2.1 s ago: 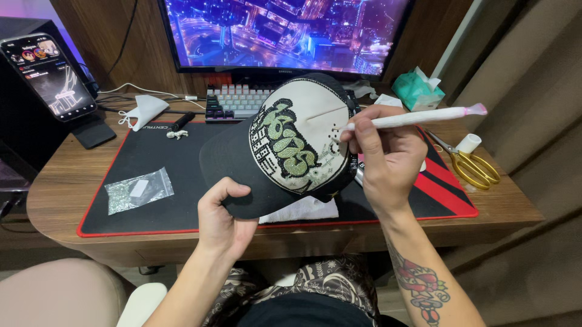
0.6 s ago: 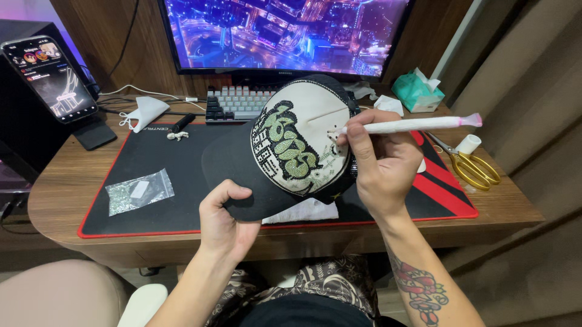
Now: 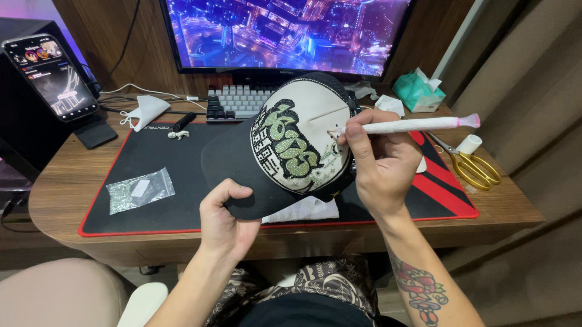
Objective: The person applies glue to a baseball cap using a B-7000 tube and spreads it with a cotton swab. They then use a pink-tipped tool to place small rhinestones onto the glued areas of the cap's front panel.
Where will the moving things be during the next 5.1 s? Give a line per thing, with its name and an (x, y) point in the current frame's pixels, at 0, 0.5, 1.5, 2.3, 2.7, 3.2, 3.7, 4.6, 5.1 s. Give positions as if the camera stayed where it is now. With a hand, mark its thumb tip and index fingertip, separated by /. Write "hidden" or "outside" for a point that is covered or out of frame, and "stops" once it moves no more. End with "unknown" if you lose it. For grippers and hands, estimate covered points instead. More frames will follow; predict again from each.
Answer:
black and white baseball cap: (283, 146) (282, 146) (282, 149) (200, 119) (207, 122) (212, 125) (246, 143) (279, 152) (279, 153)
white pen tool with pink tip: (409, 125) (408, 127) (419, 115) (314, 143) (310, 144) (307, 145) (390, 104) (406, 120) (406, 121)
left hand: (247, 191)/(254, 169) (246, 191)/(252, 169) (242, 189)/(247, 169) (148, 159)/(154, 132) (160, 159)/(166, 132) (165, 159)/(171, 134) (200, 164)/(205, 147) (227, 178)/(235, 161) (227, 179)/(235, 161)
right hand: (350, 123)/(350, 123) (347, 124)/(348, 124) (380, 108)/(373, 112) (292, 156)/(294, 157) (291, 159)/(292, 159) (290, 161)/(291, 160) (362, 107)/(358, 111) (347, 129)/(345, 130) (344, 129)/(343, 132)

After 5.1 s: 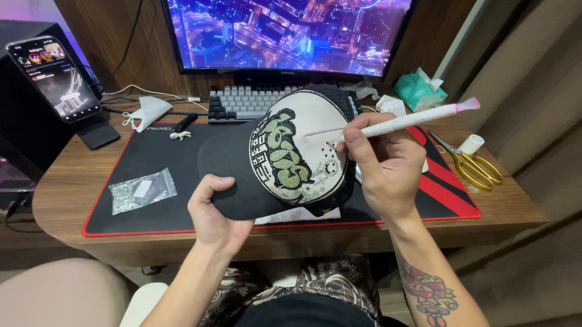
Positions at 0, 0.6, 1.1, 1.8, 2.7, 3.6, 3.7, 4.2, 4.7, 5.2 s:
black and white baseball cap: (282, 153) (283, 153) (282, 153) (282, 152) (282, 153) (278, 127) (278, 126) (285, 129) (293, 126) (293, 126)
white pen tool with pink tip: (409, 120) (409, 119) (402, 120) (401, 120) (418, 111) (359, 146) (360, 145) (437, 147) (419, 161) (416, 165)
left hand: (230, 179)/(238, 161) (232, 178)/(239, 162) (232, 177)/(239, 162) (232, 181)/(239, 164) (234, 178)/(240, 164) (246, 163)/(247, 148) (246, 163)/(248, 147) (250, 165)/(255, 148) (260, 167)/(264, 151) (259, 167)/(263, 150)
right hand: (348, 129)/(346, 131) (350, 125)/(346, 129) (345, 127)/(343, 129) (341, 127)/(341, 130) (379, 111)/(370, 117) (339, 120)/(329, 109) (341, 118)/(330, 107) (387, 131)/(372, 120) (357, 141)/(359, 134) (360, 143)/(360, 137)

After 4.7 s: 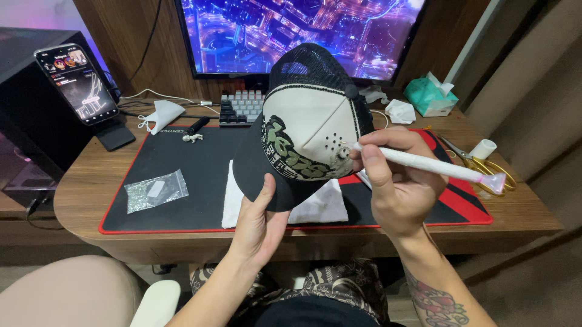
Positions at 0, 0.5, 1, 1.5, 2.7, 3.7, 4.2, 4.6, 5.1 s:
black and white baseball cap: (302, 130) (302, 129) (303, 129) (302, 130) (268, 135) (258, 122) (256, 135) (205, 118) (205, 121)
white pen tool with pink tip: (426, 164) (422, 168) (422, 169) (423, 169) (375, 158) (291, 211) (294, 208) (344, 163) (330, 174)
left hand: (269, 169)/(274, 153) (269, 169)/(273, 153) (269, 170)/(273, 154) (269, 171)/(272, 154) (258, 179)/(256, 150) (264, 194)/(257, 167) (229, 172)/(243, 154) (201, 152)/(206, 136) (169, 149)/(175, 128)
right hand: (365, 145)/(366, 138) (368, 146)/(367, 141) (367, 147)/(367, 142) (367, 148)/(366, 144) (351, 129)/(345, 117) (271, 198)/(263, 190) (279, 194)/(269, 188) (327, 148)/(320, 139) (318, 163)/(311, 158)

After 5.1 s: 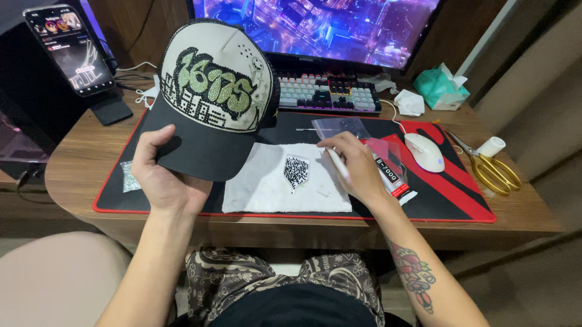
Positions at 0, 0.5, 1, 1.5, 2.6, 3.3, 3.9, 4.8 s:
black and white baseball cap: (211, 98) (220, 104) (271, 119) (281, 130) (307, 144) (311, 148) (317, 153) (316, 153)
white pen tool with pink tip: (337, 163) (327, 179) (327, 179) (327, 179) hidden hidden hidden hidden
B-7000 glue tube: (389, 175) (382, 174) (389, 155) (462, 100) (511, 139) (532, 139) (536, 149) (536, 149)
left hand: (171, 126)/(178, 104) (171, 134)/(186, 111) (224, 160)/(229, 141) (229, 165)/(240, 149) (251, 180)/(260, 170) (255, 182)/(261, 175) (259, 184)/(271, 172) (257, 180)/(273, 164)
right hand: (325, 151)/(318, 146) (370, 152)/(376, 135) (383, 163)/(389, 137) (469, 126)/(477, 55) (479, 120)/(423, 112) (432, 131)/(424, 132) (435, 133)/(422, 131) (435, 132)/(419, 131)

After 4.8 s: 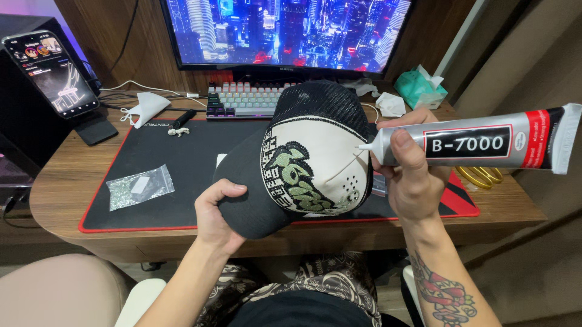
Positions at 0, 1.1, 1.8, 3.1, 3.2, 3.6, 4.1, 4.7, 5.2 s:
B-7000 glue tube: (475, 143) (475, 148) (472, 149) (480, 148) (482, 150) (494, 149) (471, 148) (470, 147) (479, 145)
right hand: (398, 133)/(387, 132) (395, 135)/(385, 134) (391, 137)/(386, 136) (399, 136)/(391, 135) (400, 136)/(393, 134) (431, 127)/(415, 129) (390, 136)/(385, 135) (388, 135)/(384, 135) (400, 132)/(391, 134)

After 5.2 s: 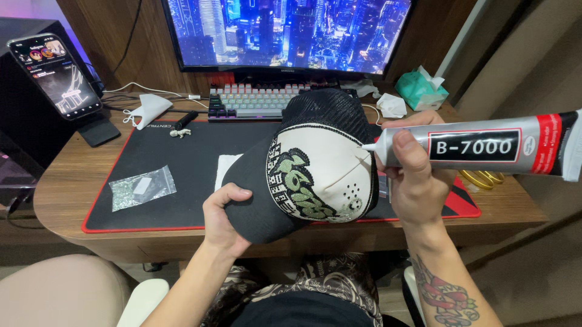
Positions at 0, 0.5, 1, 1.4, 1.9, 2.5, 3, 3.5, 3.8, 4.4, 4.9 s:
B-7000 glue tube: (479, 145) (477, 153) (473, 157) (472, 157) (476, 156) (477, 155) (472, 157) (477, 153) (482, 151) (467, 156) (495, 160)
right hand: (400, 132)/(391, 135) (395, 145)/(388, 142) (390, 147)/(387, 143) (386, 147)/(385, 143) (391, 146)/(387, 143) (393, 145)/(391, 142) (388, 146)/(385, 144) (394, 146)/(390, 142) (398, 140)/(394, 141) (380, 144)/(384, 144) (420, 135)/(413, 130)

